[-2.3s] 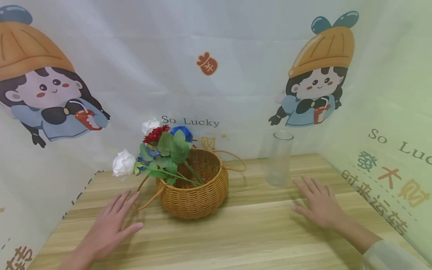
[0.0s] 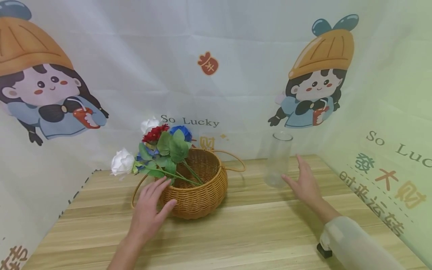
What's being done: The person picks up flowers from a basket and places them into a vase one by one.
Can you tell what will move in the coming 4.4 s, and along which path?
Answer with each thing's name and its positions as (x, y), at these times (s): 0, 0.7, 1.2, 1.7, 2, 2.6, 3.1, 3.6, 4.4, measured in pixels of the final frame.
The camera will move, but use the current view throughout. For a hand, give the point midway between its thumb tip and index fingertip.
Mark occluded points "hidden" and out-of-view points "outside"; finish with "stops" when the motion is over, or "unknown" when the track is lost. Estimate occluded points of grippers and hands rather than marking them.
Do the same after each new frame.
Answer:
clear glass vase: (278, 160) (278, 160) (278, 160) (279, 160) (278, 160) (275, 163) (270, 165) (266, 166) (261, 167)
right hand: (280, 162) (274, 159) (274, 153) (274, 150) (274, 150) (271, 153) (266, 155) (262, 157) (258, 158)

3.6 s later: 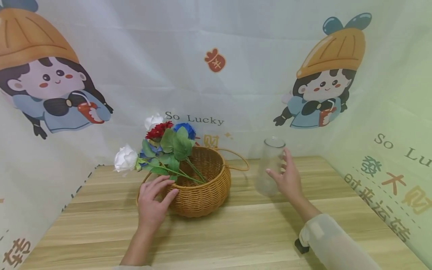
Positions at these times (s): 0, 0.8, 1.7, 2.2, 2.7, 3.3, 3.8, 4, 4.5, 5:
right hand: (266, 157) (262, 158) (263, 161) (245, 157) (217, 144) (204, 142) (193, 140) (190, 148) (187, 156) (185, 159)

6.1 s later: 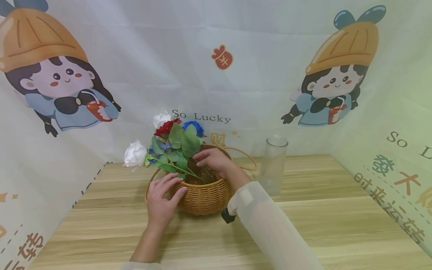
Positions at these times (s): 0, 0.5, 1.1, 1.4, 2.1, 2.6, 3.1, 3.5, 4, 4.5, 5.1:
red flower with leaves: (175, 135) (173, 137) (180, 129) (188, 120) (208, 109) (202, 110) (214, 100) (238, 89) (269, 74) (297, 62) (325, 62)
right hand: (192, 159) (195, 157) (195, 153) (195, 150) (206, 141) (204, 146) (211, 142) (225, 132) (247, 118) (267, 108) (286, 104)

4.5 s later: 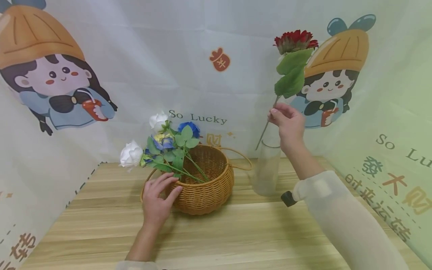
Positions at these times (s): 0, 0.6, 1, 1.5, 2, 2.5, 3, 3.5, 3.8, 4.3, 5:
red flower with leaves: (292, 66) (319, 66) (303, 78) (291, 93) (286, 99) (286, 100) (290, 102) (271, 124) stops
right hand: (263, 110) (282, 106) (275, 117) (268, 128) (266, 133) (268, 135) (269, 135) (270, 136) (270, 136) (267, 132) (240, 137)

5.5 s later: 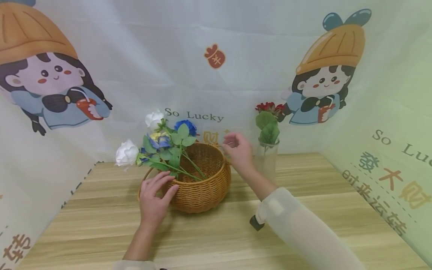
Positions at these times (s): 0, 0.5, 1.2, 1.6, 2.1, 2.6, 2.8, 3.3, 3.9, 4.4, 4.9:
large white rose: (145, 158) (145, 158) (145, 158) (145, 158) (145, 158) (144, 159) (144, 161) (148, 150) (161, 132) (168, 121) (169, 117)
right hand: (218, 141) (202, 140) (182, 150) (181, 159) (179, 165) (178, 169) (178, 170) (180, 165) (183, 157) (187, 149) (186, 146)

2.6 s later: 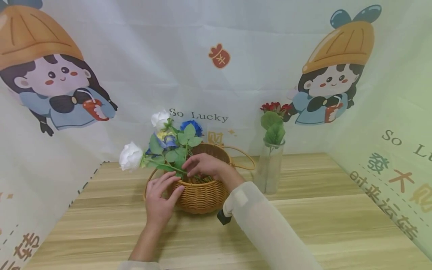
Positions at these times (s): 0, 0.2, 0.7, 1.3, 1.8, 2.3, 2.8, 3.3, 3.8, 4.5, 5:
large white rose: (149, 160) (149, 162) (152, 151) (166, 132) (172, 121) (174, 117) (185, 113) (204, 101) (228, 85) (277, 68) (303, 53)
right hand: (182, 170) (183, 171) (185, 165) (187, 158) (191, 149) (191, 146) (198, 145) (206, 139) (222, 126) (252, 111) (273, 99)

